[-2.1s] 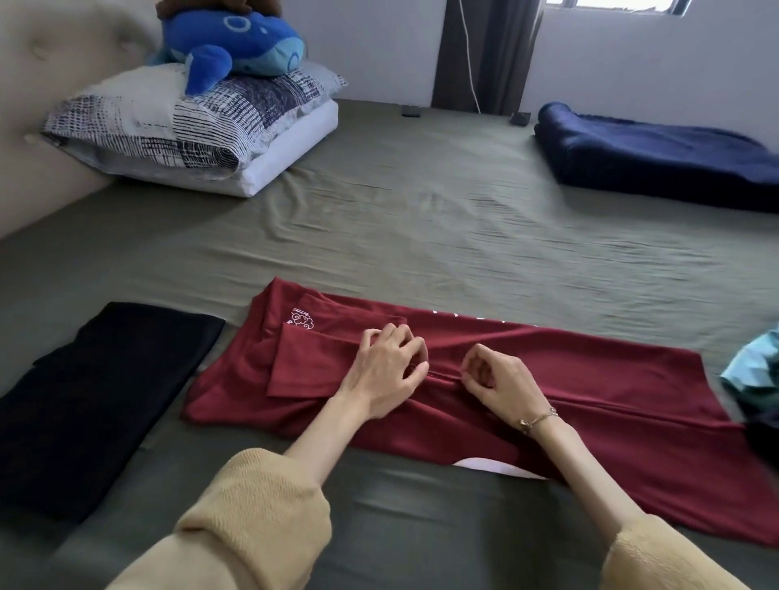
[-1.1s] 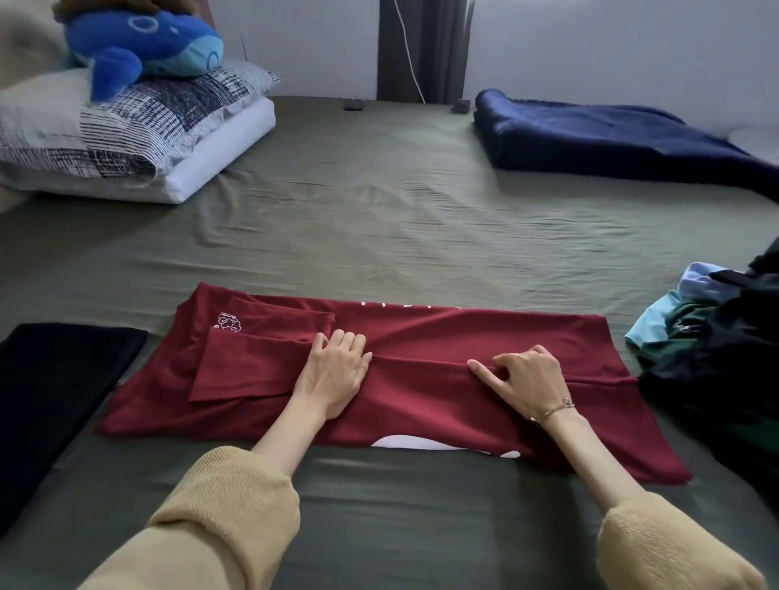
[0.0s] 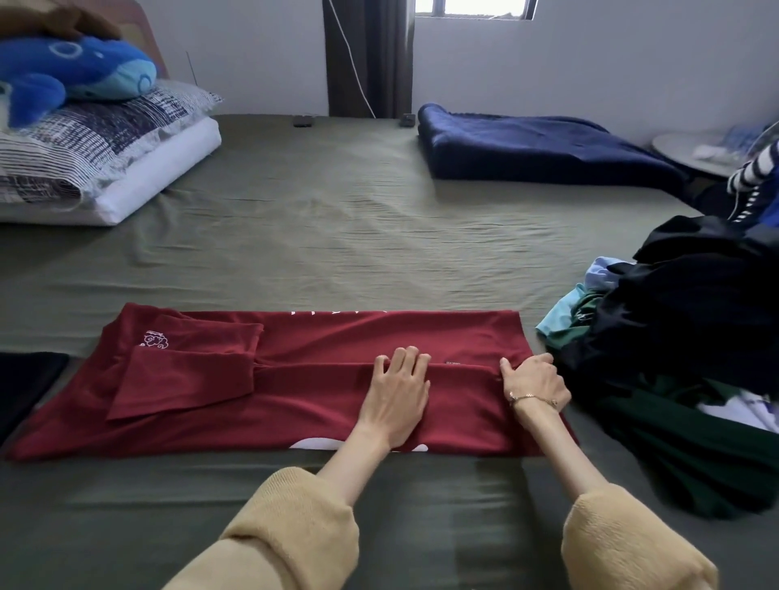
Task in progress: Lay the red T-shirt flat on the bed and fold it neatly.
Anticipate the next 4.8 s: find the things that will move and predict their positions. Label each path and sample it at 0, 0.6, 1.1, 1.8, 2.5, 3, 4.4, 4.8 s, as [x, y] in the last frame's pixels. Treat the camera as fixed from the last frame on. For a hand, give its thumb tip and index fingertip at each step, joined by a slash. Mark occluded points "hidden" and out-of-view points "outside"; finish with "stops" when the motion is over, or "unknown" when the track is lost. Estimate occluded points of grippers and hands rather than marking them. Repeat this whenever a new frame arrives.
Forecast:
red T-shirt: [304, 383] [247, 378] [204, 372] [192, 380] [203, 374] [342, 390] [327, 398] [335, 396]
left hand: [426, 385]/[422, 370] [222, 358]/[229, 349] [78, 327]/[130, 356] [121, 373]/[138, 339] [225, 398]/[220, 349] [379, 416]/[378, 365] [268, 362]/[267, 390] [305, 379]/[264, 374]
right hand: [507, 358]/[543, 367] [297, 317]/[307, 310] [104, 337]/[153, 313] [234, 341]/[252, 324] [294, 353]/[317, 368] [440, 370]/[445, 385] [314, 368]/[303, 365] [358, 359]/[398, 374]

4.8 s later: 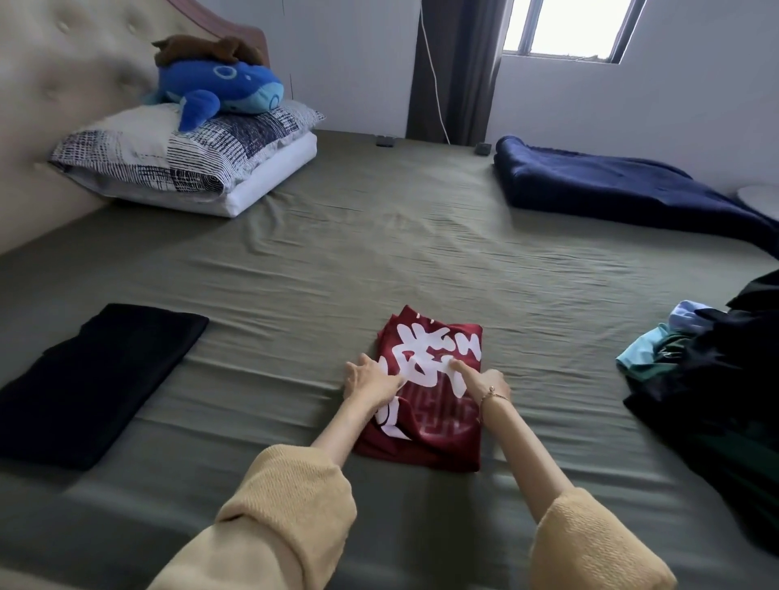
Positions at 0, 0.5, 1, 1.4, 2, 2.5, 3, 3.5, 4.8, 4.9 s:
red T-shirt: [424, 389] [435, 340] [432, 406] [435, 410] [338, 404] [73, 355] [75, 372] [56, 379] [71, 376] [71, 376]
left hand: [403, 369]/[363, 360] [394, 347]/[405, 326] [368, 397]/[403, 386] [426, 378]/[398, 394] [315, 382]/[330, 381] [43, 328]/[61, 306] [19, 390]/[42, 371] [50, 342]/[50, 315] [547, 374]/[531, 339] [610, 386]/[594, 351]
right hand: [450, 359]/[480, 380] [455, 328]/[459, 312] [510, 429]/[469, 428] [460, 379]/[479, 393] [384, 357]/[363, 370] [161, 308]/[128, 315] [139, 340]/[126, 348] [121, 337]/[150, 303] [601, 371]/[616, 326] [675, 378]/[684, 334]

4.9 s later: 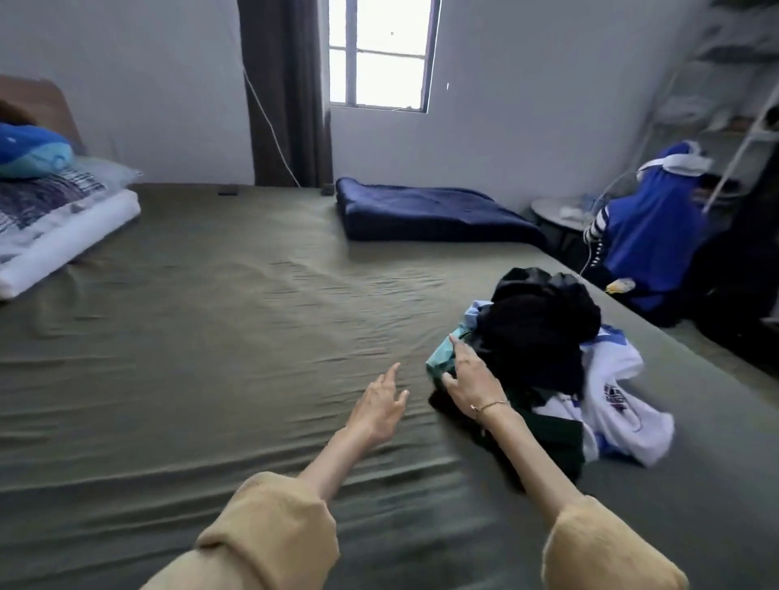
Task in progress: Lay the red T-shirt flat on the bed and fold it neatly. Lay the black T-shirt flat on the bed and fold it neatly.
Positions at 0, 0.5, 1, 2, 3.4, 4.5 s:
black T-shirt with red logo: [533, 331] [533, 331] [497, 341] [286, 433] [219, 410] [221, 446]
left hand: [406, 391]/[396, 362] [527, 347]/[516, 302] [489, 298]/[487, 291] [100, 465]/[111, 457] outside [75, 398]/[68, 446]
right hand: [447, 372]/[452, 333] [543, 380]/[545, 340] [529, 364]/[541, 336] [305, 458]/[304, 432] [331, 346]/[333, 345] [254, 414]/[276, 424]

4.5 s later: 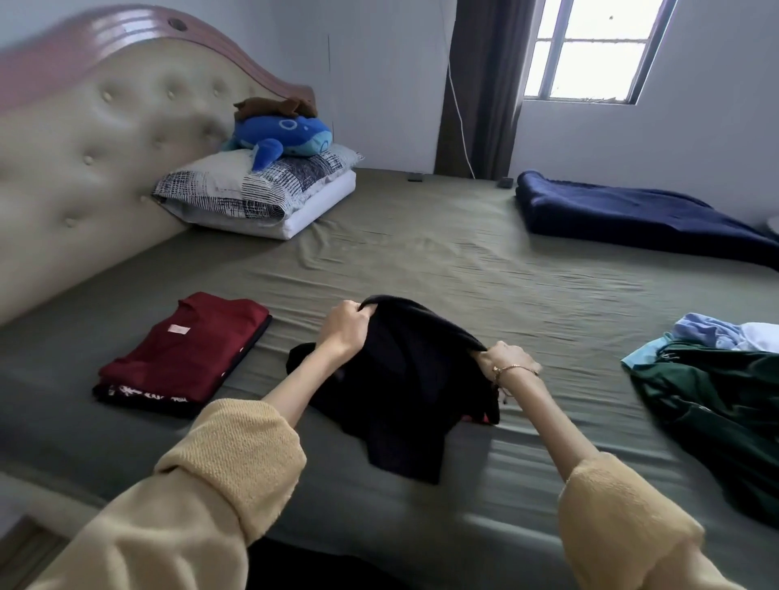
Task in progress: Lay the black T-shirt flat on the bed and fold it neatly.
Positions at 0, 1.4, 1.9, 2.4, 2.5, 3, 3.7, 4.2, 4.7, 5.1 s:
black T-shirt with red logo: [408, 380] [404, 346] [390, 372] [401, 375] [409, 368] [404, 378] [348, 402] [360, 405] [366, 364] [397, 364]
left hand: [371, 302]/[367, 331] [402, 261]/[406, 243] [370, 318]/[364, 304] [350, 357]/[345, 346] [356, 340]/[349, 329] [404, 326]/[407, 282] [269, 367]/[265, 357] [334, 352]/[328, 367] [319, 310]/[312, 292] [313, 303]/[303, 300]
right hand: [475, 350]/[485, 365] [460, 317]/[471, 320] [455, 361]/[461, 358] [511, 303]/[516, 309] [531, 287]/[534, 293] [435, 342]/[392, 306] [388, 392]/[383, 390] [387, 348]/[381, 325] [388, 326]/[403, 321] [468, 328]/[475, 343]

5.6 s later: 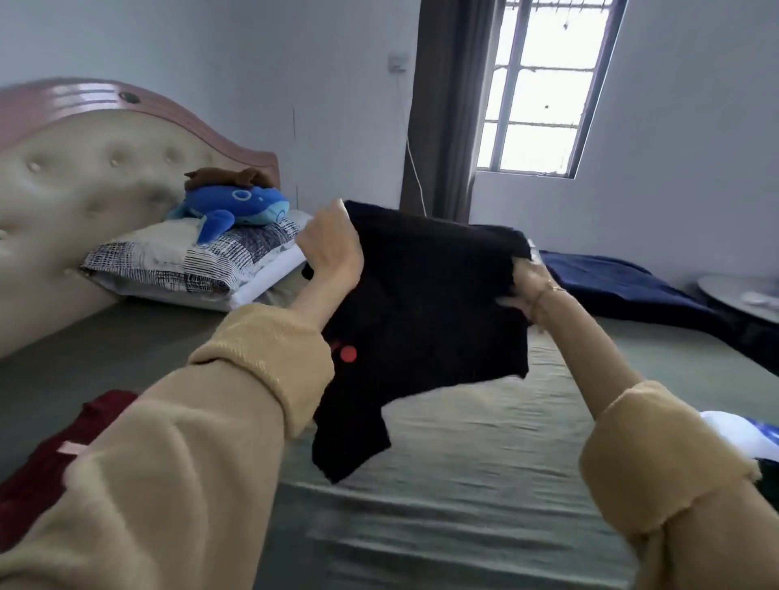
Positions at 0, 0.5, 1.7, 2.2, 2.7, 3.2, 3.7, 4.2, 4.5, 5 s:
black T-shirt with red logo: [420, 310] [454, 362] [408, 468] [423, 480] [432, 488] [422, 486] [408, 469] [416, 471] [418, 471] [414, 480]
left hand: [330, 221]/[333, 208] [336, 401]/[353, 394] [387, 534]/[399, 504] [476, 583]/outside outside [496, 484]/[488, 455] [506, 454]/[487, 447] [495, 442]/[487, 433] [496, 443]/[486, 433] [494, 444]/[486, 426]
right hand: [506, 254]/[511, 243] [551, 411]/[540, 395] [589, 552]/[612, 541] outside/[619, 563] outside [576, 488]/[592, 476] [533, 410]/[550, 423] [550, 389]/[568, 389] [557, 404]/[576, 404] [560, 436]/[587, 455]

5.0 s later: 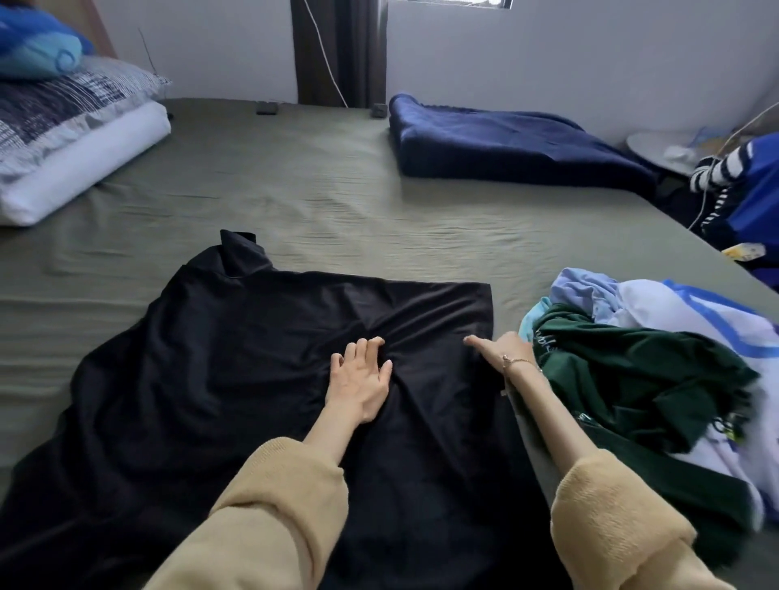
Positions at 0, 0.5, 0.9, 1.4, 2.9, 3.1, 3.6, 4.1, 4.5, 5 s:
black T-shirt with red logo: [292, 414] [295, 418] [296, 420] [288, 415] [365, 357] [363, 360] [358, 361] [319, 352] [297, 335] [274, 329]
left hand: [388, 356]/[381, 335] [471, 437]/[483, 420] [498, 429]/[535, 393] [392, 367]/[402, 356] [345, 258]/[338, 263] [335, 263]/[326, 267] [313, 259]/[301, 263] [239, 240]/[241, 234] [231, 257]/[220, 269] [196, 246]/[189, 252]
right hand: [466, 334]/[497, 348] [484, 439]/[512, 434] [526, 529]/[544, 504] [482, 388]/[503, 364] [491, 262]/[494, 253] [491, 265]/[490, 263] [490, 263]/[491, 267] [359, 259]/[356, 257] [240, 251]/[263, 252] [245, 233]/[259, 244]

